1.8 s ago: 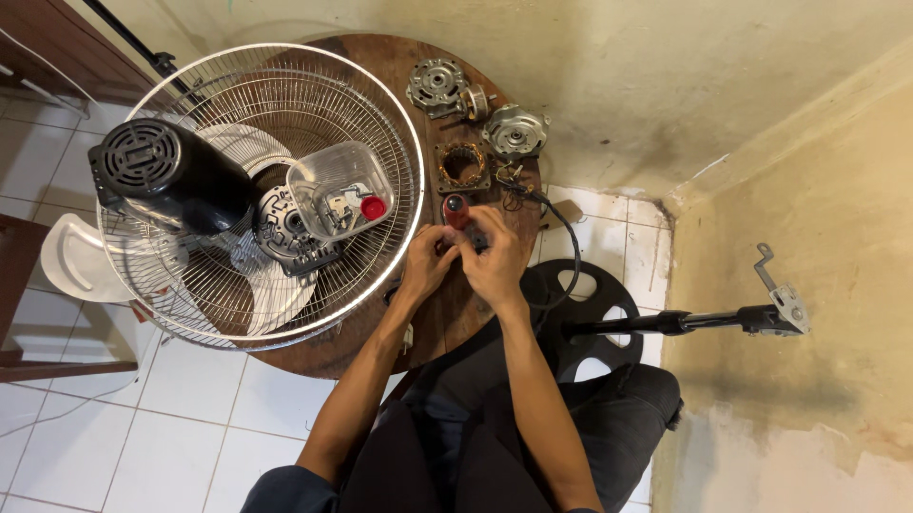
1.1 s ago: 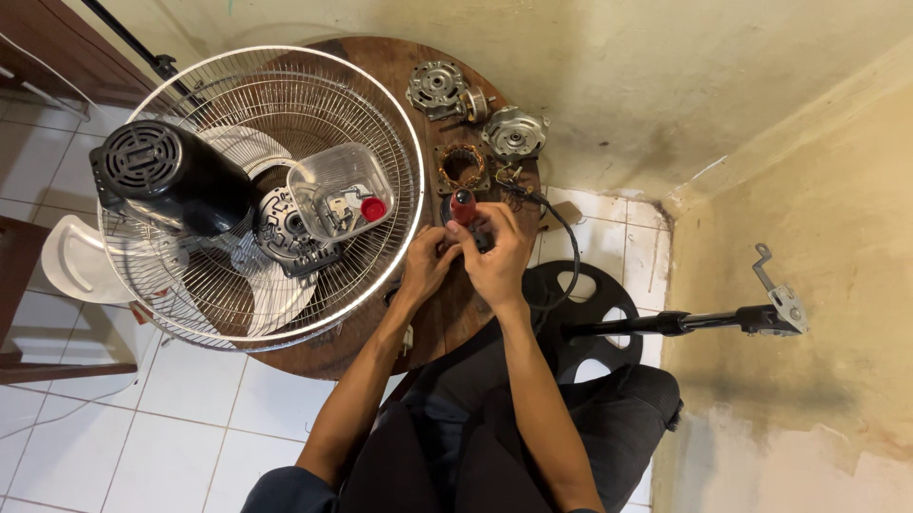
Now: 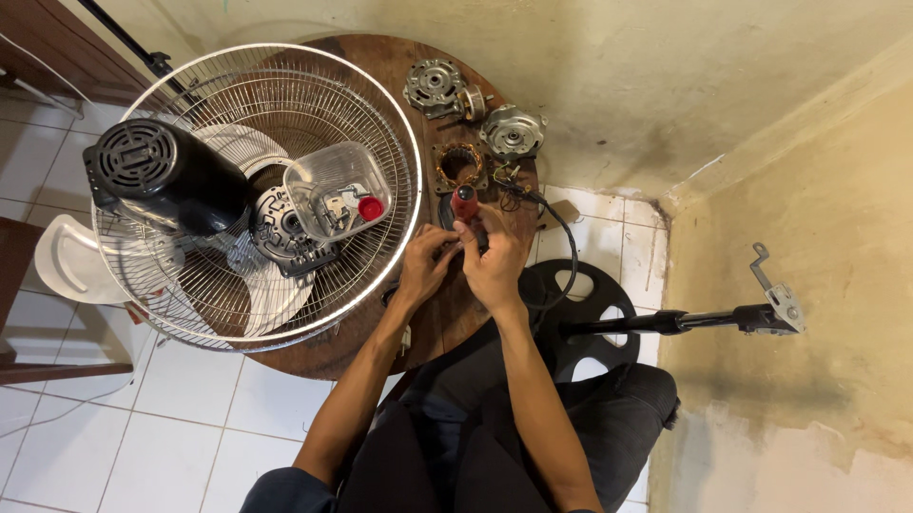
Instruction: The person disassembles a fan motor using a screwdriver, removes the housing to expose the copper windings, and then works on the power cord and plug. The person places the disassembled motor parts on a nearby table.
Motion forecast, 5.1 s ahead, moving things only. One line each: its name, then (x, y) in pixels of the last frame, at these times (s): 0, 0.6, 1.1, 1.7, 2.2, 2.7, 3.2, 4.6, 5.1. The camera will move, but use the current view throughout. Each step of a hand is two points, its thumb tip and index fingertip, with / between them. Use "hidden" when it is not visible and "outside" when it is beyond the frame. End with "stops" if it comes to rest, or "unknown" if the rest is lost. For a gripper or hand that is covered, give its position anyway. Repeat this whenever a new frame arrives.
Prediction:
red-handled screwdriver: (464, 207) (446, 217) (462, 206) (480, 223) (474, 212) (445, 211) (474, 198) (480, 203) (483, 215)
right hand: (452, 219)/(463, 204) (438, 234)/(460, 220) (457, 225)/(470, 208) (450, 228)/(473, 221) (453, 226)/(467, 204) (443, 229)/(458, 210) (472, 212)/(478, 200) (459, 216)/(476, 206) (452, 220)/(466, 199)

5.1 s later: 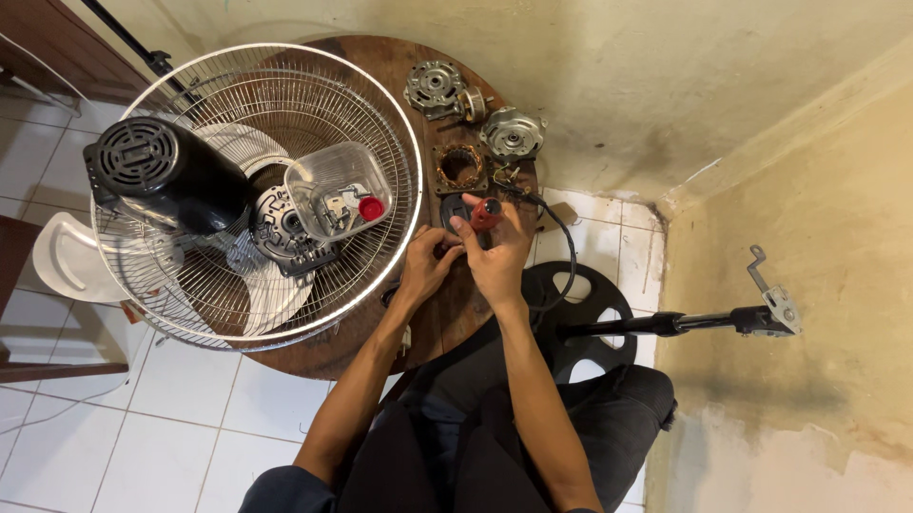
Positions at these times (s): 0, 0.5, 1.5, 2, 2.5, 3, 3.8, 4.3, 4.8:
red-handled screwdriver: (484, 217) (481, 203) (471, 203) (477, 217) (475, 209) (445, 208) (454, 212) (478, 202) (482, 202)
left hand: (461, 249)/(456, 243) (463, 249)/(461, 239) (464, 252)/(458, 237) (463, 250)/(455, 246) (462, 248)/(456, 243) (456, 247)/(449, 237) (457, 252)/(456, 237) (467, 262)/(450, 220) (468, 262)/(452, 221)

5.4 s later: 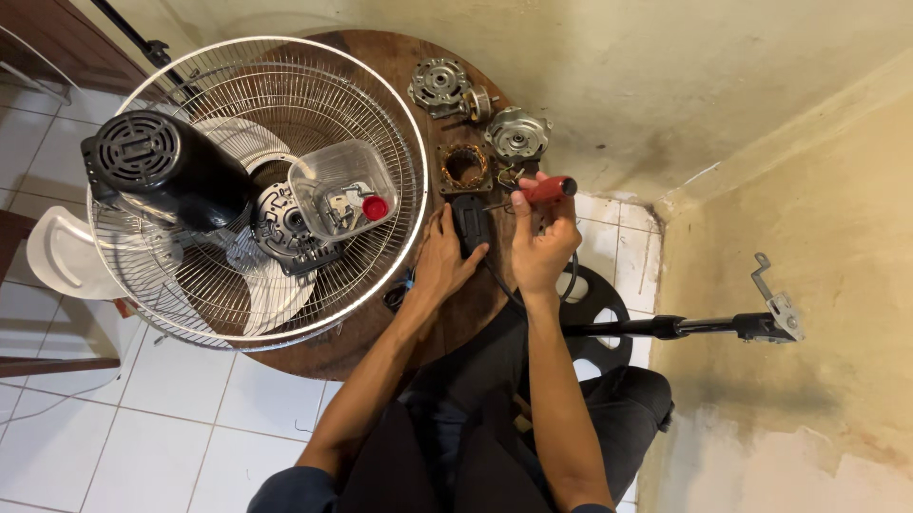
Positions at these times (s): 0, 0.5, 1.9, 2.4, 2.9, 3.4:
red-handled screwdriver: (539, 191) (541, 199) (523, 211) (507, 206) (505, 206) (491, 202)
black switch box with power cord: (469, 225) (474, 232) (465, 257) stops
left hand: (486, 244)/(443, 202) (489, 257)/(451, 212) (481, 274)/(454, 236) (487, 269)/(459, 227) (477, 242)/(476, 231) (475, 242)/(475, 230)
right hand: (517, 193)/(537, 175) (520, 200)/(537, 184) (502, 215)/(515, 197) (486, 213)/(500, 199) (482, 215)/(497, 202) (475, 214)/(482, 194)

